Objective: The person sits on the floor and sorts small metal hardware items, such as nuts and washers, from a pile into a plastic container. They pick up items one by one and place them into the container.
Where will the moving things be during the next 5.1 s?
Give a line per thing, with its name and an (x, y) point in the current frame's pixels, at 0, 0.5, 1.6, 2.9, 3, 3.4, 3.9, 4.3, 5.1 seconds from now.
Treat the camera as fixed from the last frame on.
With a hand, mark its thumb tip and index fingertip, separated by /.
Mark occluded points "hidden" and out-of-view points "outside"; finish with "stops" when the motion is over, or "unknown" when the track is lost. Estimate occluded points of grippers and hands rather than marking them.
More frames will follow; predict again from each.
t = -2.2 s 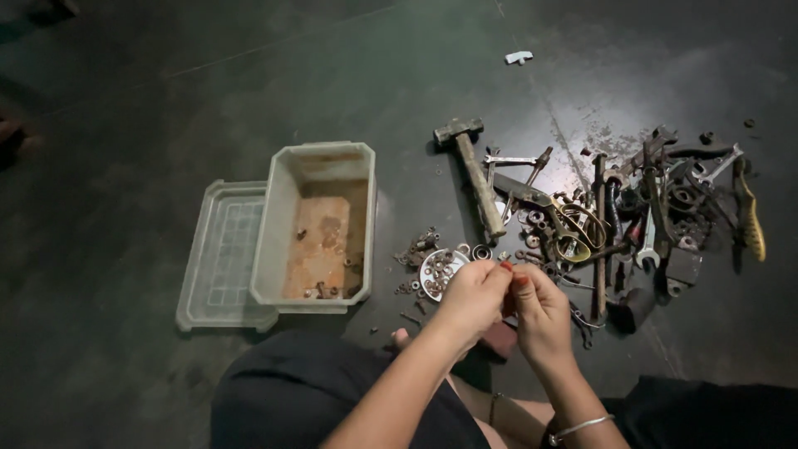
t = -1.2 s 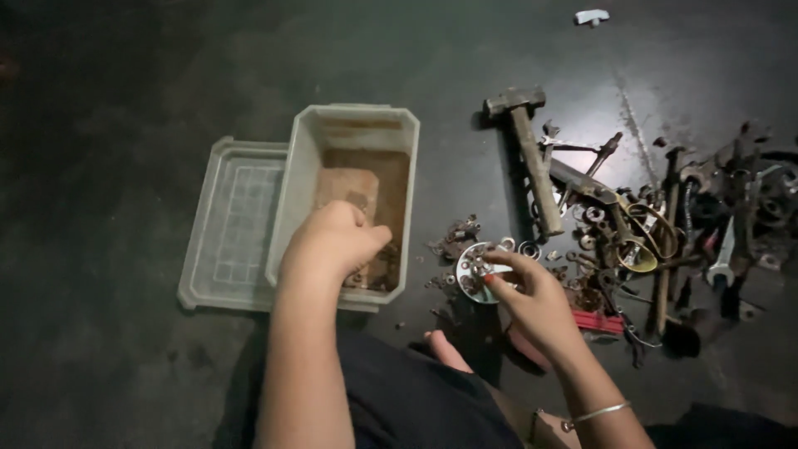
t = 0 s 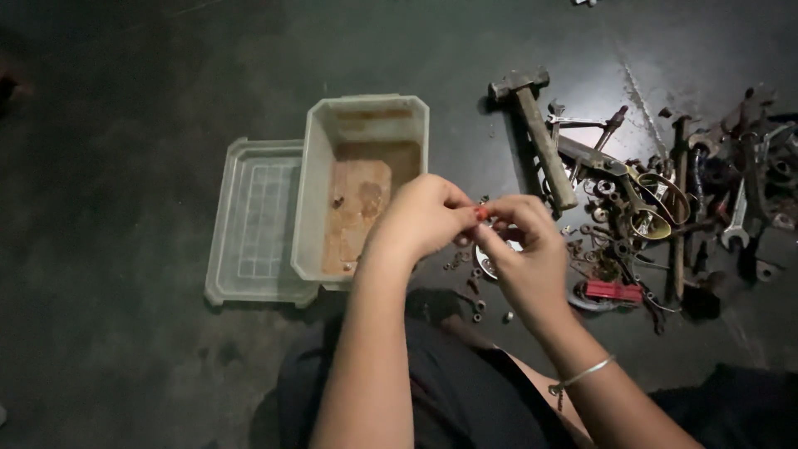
small screw: (483, 213) (442, 229) hidden hidden hidden hidden hidden hidden hidden
left hand: (476, 217)/(472, 224) (438, 222)/(410, 221) (444, 212)/(416, 219) (476, 242)/(480, 235) (484, 247)/(484, 242) (496, 233)/(495, 251) (500, 224)/(501, 241) (503, 229)/(505, 248) (402, 213)/(397, 236)
right hand: (478, 227)/(483, 213) (472, 263)/(461, 251) (488, 276)/(485, 261) (503, 235)/(496, 228) (507, 238)/(501, 227) (517, 236)/(507, 225) (517, 239)/(515, 224) (515, 238)/(514, 225) (529, 261)/(528, 249)

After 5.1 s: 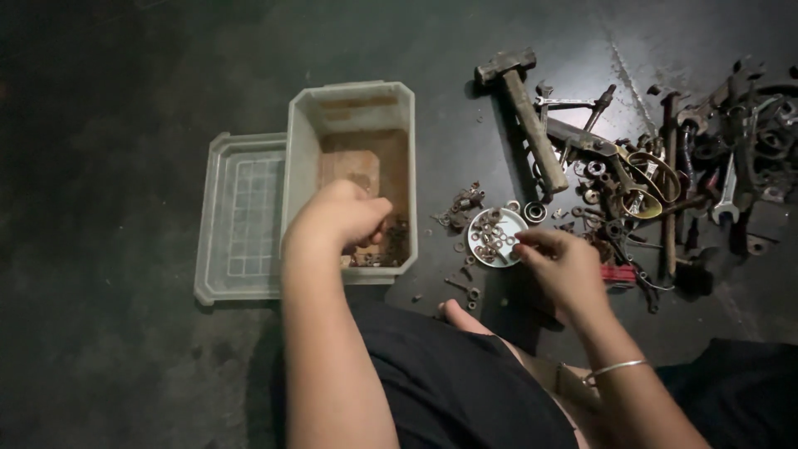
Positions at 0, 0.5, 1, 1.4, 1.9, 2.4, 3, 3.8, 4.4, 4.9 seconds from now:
long thin bolt: hidden hidden (504, 248) (505, 241) (516, 238) (524, 236) (522, 228) (545, 215) (556, 199) (545, 185)
thin dark screw: hidden hidden hidden hidden hidden hidden hidden hidden (542, 214) (528, 201)
left hand: (385, 207)/(381, 230) (386, 214)/(377, 228) (421, 214)/(415, 206) (461, 222)/(447, 207) (476, 217)/(480, 208) (472, 204)/(472, 203) (476, 220)/(481, 217) (518, 222)/(524, 221) (536, 234)/(546, 229) (532, 217)/(539, 216)
right hand: (517, 248)/(517, 236) (501, 266)/(508, 258) (507, 254)/(514, 250) (514, 248)/(519, 245) (526, 242)/(530, 238) (532, 241)/(538, 235) (529, 241)/(530, 230) (551, 228)/(554, 215) (574, 208)/(569, 194) (568, 187)/(560, 177)

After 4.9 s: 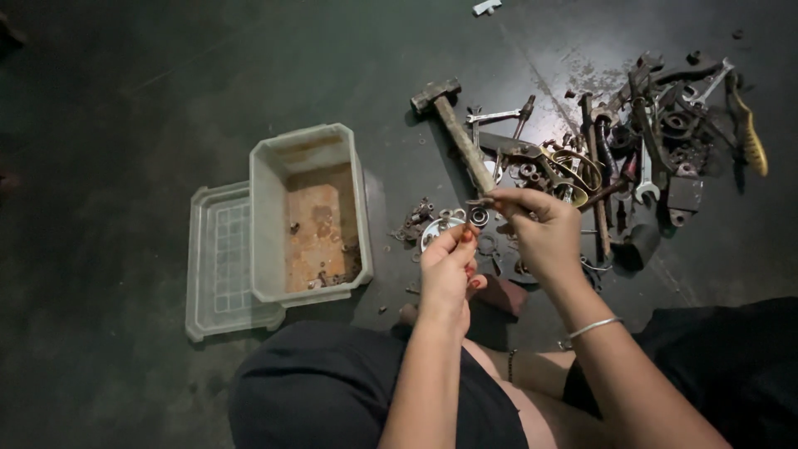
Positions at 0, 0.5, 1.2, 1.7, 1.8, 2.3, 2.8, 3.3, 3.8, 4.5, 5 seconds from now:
long thin bolt: (480, 202) (466, 196) (454, 220) (416, 208) (385, 209) hidden hidden hidden hidden hidden hidden
thin dark screw: (466, 218) (457, 211) (445, 209) (415, 212) (386, 213) hidden hidden hidden hidden hidden hidden
left hand: (472, 232)/(478, 231) (465, 228)/(469, 225) (445, 222)/(446, 221) (421, 223)/(423, 220) (393, 225)/(397, 220) (228, 250)/(264, 244) (332, 216)/(345, 205) (345, 210)/(361, 197) (350, 209)/(367, 198) (416, 222)/(427, 210) (431, 230)/(441, 221)
right hand: (500, 202)/(492, 193) (486, 199)/(478, 188) (476, 236)/(470, 221) (436, 223)/(432, 207) (408, 223)/(404, 207) (464, 206)/(463, 186) (466, 308)/(455, 299) (442, 303)/(435, 290) (435, 304)/(426, 285) (467, 252)/(457, 243) (474, 242)/(472, 224)

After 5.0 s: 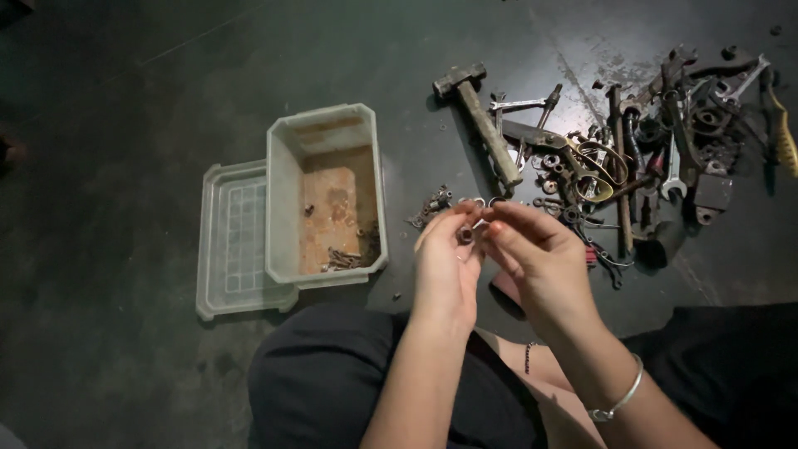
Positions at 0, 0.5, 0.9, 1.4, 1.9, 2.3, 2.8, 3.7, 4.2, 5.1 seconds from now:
handful of metal nuts: (465, 234) (505, 240) (510, 256) (476, 255) (426, 236) (398, 230) (409, 224) hidden hidden hidden
left hand: (457, 215)/(467, 206) (424, 203)/(469, 189) (385, 207)/(423, 192) (441, 218)/(476, 211) (401, 212)/(417, 209) (366, 210)/(381, 201) (343, 214)/(363, 182) (379, 197)/(380, 180) (478, 220)/(478, 213) (481, 281)/(473, 266)
right hand: (502, 228)/(499, 211) (535, 220)/(497, 214) (529, 228)/(490, 218) (522, 223)/(491, 219) (499, 221)/(466, 209) (445, 188)/(423, 173) (417, 191)/(393, 191) (479, 190)/(456, 185) (506, 239)/(496, 225) (481, 262)/(475, 247)

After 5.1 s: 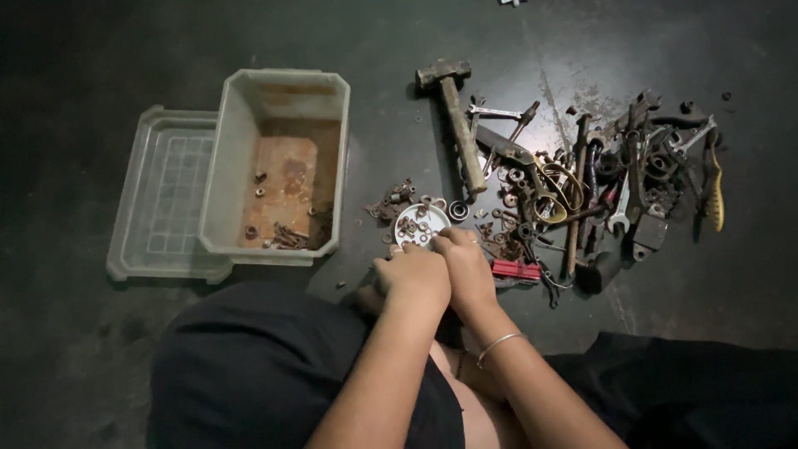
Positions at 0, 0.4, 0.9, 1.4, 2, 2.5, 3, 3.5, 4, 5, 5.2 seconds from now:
left hand: (433, 278)/(426, 262) (433, 273)/(420, 250) (438, 274)/(427, 252) (444, 276)/(437, 261) (437, 247)/(436, 241) (451, 222)/(449, 211) (482, 221)/(482, 209) (486, 221)/(481, 220) (471, 227)/(473, 220) (344, 202)/(354, 190) (314, 209)/(319, 199)
right hand: (435, 259)/(432, 244) (437, 255)/(436, 240) (438, 253)/(441, 240) (456, 238)/(458, 226) (500, 221)/(483, 218) (511, 242)/(490, 223) (561, 228)/(546, 218) (541, 215)/(527, 209) (534, 213)/(519, 208) (386, 197)/(375, 198) (353, 197)/(334, 196)

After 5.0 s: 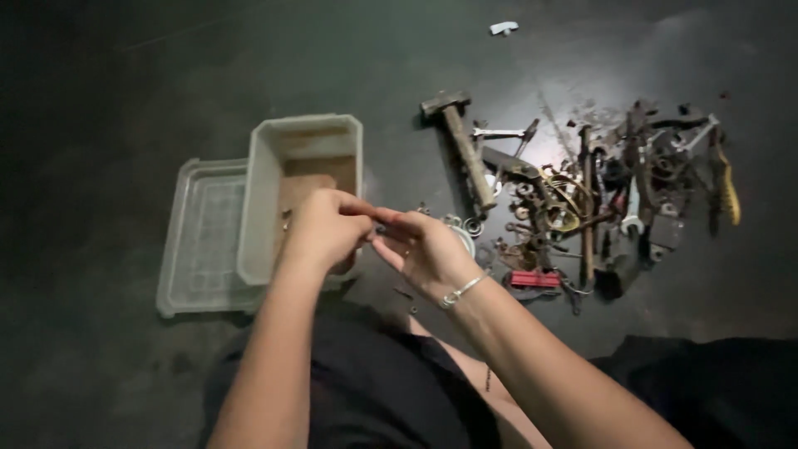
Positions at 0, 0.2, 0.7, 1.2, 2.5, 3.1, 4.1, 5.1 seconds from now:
left hand: (362, 224)/(370, 212) (335, 233)/(340, 223) (334, 238)/(337, 224) (385, 223)/(382, 212) (464, 262)/(461, 260) (472, 255)/(470, 250) (438, 234)/(435, 226) (447, 242)/(449, 240)
right hand: (401, 216)/(391, 219) (370, 219)/(352, 219) (368, 216)/(350, 220) (465, 219)/(458, 206) (478, 269)/(479, 261) (498, 257)/(489, 249) (498, 249)/(493, 241) (472, 259)/(477, 253)

